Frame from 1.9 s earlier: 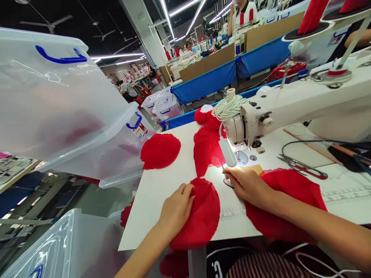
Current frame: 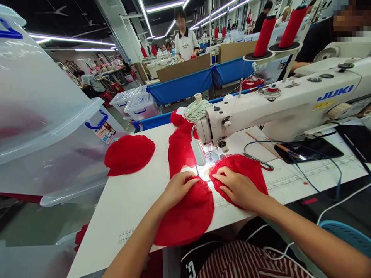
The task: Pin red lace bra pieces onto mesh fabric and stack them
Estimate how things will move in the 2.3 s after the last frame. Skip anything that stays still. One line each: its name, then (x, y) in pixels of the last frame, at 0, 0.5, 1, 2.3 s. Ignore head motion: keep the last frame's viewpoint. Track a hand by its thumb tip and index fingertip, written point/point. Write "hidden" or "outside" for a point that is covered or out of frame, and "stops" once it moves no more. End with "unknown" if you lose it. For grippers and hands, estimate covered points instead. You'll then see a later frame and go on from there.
red lace bra piece: (239, 179) (236, 178) (232, 177) (226, 178)
left hand: (199, 178)/(191, 187) (197, 176)/(192, 183) (199, 175)/(196, 183) (202, 180)/(203, 185)
right hand: (222, 184)/(212, 178) (216, 187)/(215, 190) (222, 169)/(221, 174) (220, 185)/(215, 174)

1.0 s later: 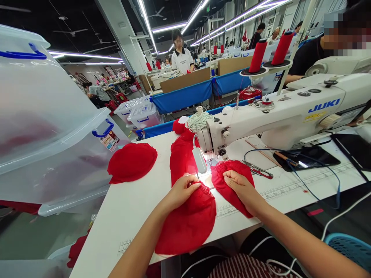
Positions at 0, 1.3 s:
right hand: (223, 176)/(222, 182) (222, 193)/(216, 182)

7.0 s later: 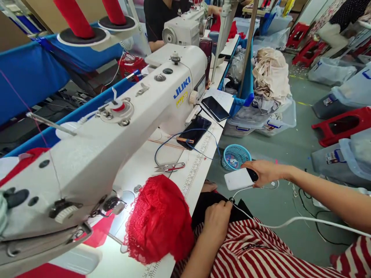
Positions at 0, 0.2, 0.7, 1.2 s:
white power bank with cable: (241, 178) (252, 183) (267, 199) (243, 201)
left hand: (229, 208)/(232, 208) (239, 209)/(241, 209) (264, 198)/(260, 193) (236, 235)/(237, 228)
right hand: (255, 184)/(244, 172) (273, 190)/(256, 179) (274, 214)/(265, 207) (239, 212)/(241, 205)

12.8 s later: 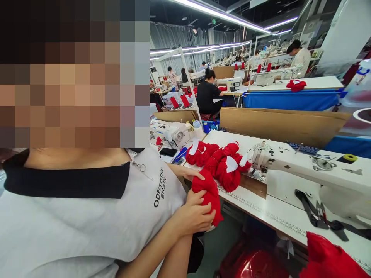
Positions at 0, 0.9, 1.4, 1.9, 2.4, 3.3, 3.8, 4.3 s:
crumpled red fabric bundle: hidden (234, 219) (206, 202) (213, 231) (240, 233) outside outside outside
stack of red bra cup pieces: (208, 195) (190, 182) (179, 185) stops
left hand: (206, 204)/(203, 198) (185, 184)/(203, 188) (171, 177)/(185, 179) (186, 244)/(185, 228) (204, 216)/(206, 203) outside outside outside

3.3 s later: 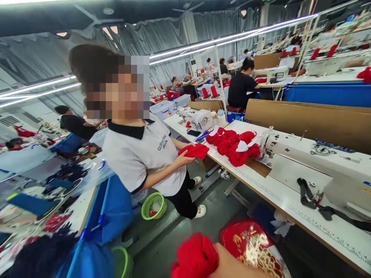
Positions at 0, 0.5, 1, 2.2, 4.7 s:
crumpled red fabric bundle: (196, 257) (184, 264) (131, 250) hidden hidden
small red fabric piece: hidden (190, 218) (178, 192) (117, 225) (199, 137)
left hand: (204, 244)/(199, 225) (173, 255)/(175, 247) (128, 242)/(134, 235) unknown
right hand: outside/(195, 264) (183, 234)/(182, 221) (180, 174)/(177, 174) (103, 218)/(112, 218) (193, 132)/(196, 130)

